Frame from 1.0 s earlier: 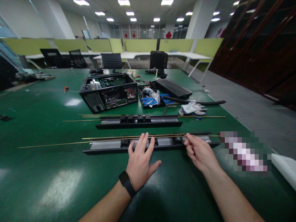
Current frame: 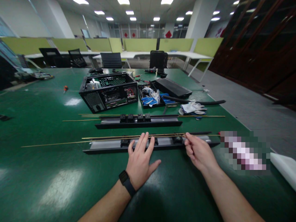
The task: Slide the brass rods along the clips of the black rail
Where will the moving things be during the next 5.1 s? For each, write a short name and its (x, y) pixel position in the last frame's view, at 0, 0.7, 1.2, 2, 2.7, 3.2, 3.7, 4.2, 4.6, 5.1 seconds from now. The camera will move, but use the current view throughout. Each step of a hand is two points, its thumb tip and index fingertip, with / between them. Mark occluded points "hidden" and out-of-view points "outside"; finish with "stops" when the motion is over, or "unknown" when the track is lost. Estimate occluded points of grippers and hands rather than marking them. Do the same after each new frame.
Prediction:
long thin brass rod: (111, 140) (111, 140) (112, 140) (113, 140) (113, 140) (114, 140) (116, 140) stops

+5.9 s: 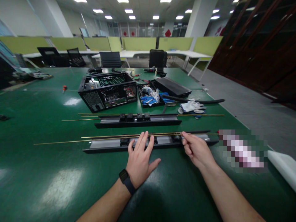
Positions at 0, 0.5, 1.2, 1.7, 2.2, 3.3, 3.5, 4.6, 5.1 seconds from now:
long thin brass rod: (118, 138) (118, 138) (119, 138) (120, 138) (121, 138) (123, 138) stops

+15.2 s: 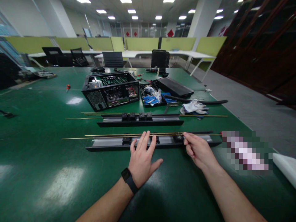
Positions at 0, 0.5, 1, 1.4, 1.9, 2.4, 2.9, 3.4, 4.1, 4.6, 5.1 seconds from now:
long thin brass rod: (136, 136) (136, 136) (137, 136) (138, 135) (138, 136) (141, 136) (143, 135) (144, 136) (148, 136) (152, 136) (155, 136)
right hand: (184, 132)/(185, 137) (183, 133)/(184, 138) (184, 132)/(185, 139) (185, 132)/(187, 138) (183, 133)/(184, 138) (185, 132)/(185, 139) (185, 132)/(187, 139) (185, 133)/(187, 139) (189, 132)/(191, 137) (190, 132)/(192, 137) (188, 132)/(190, 138)

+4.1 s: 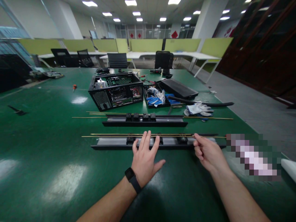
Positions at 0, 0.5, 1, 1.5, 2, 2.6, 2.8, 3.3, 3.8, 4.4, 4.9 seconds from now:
long thin brass rod: (152, 136) (156, 136) (159, 137) (161, 136) (157, 136) (149, 136) (144, 136) (136, 136) (131, 137) (124, 137) (121, 137)

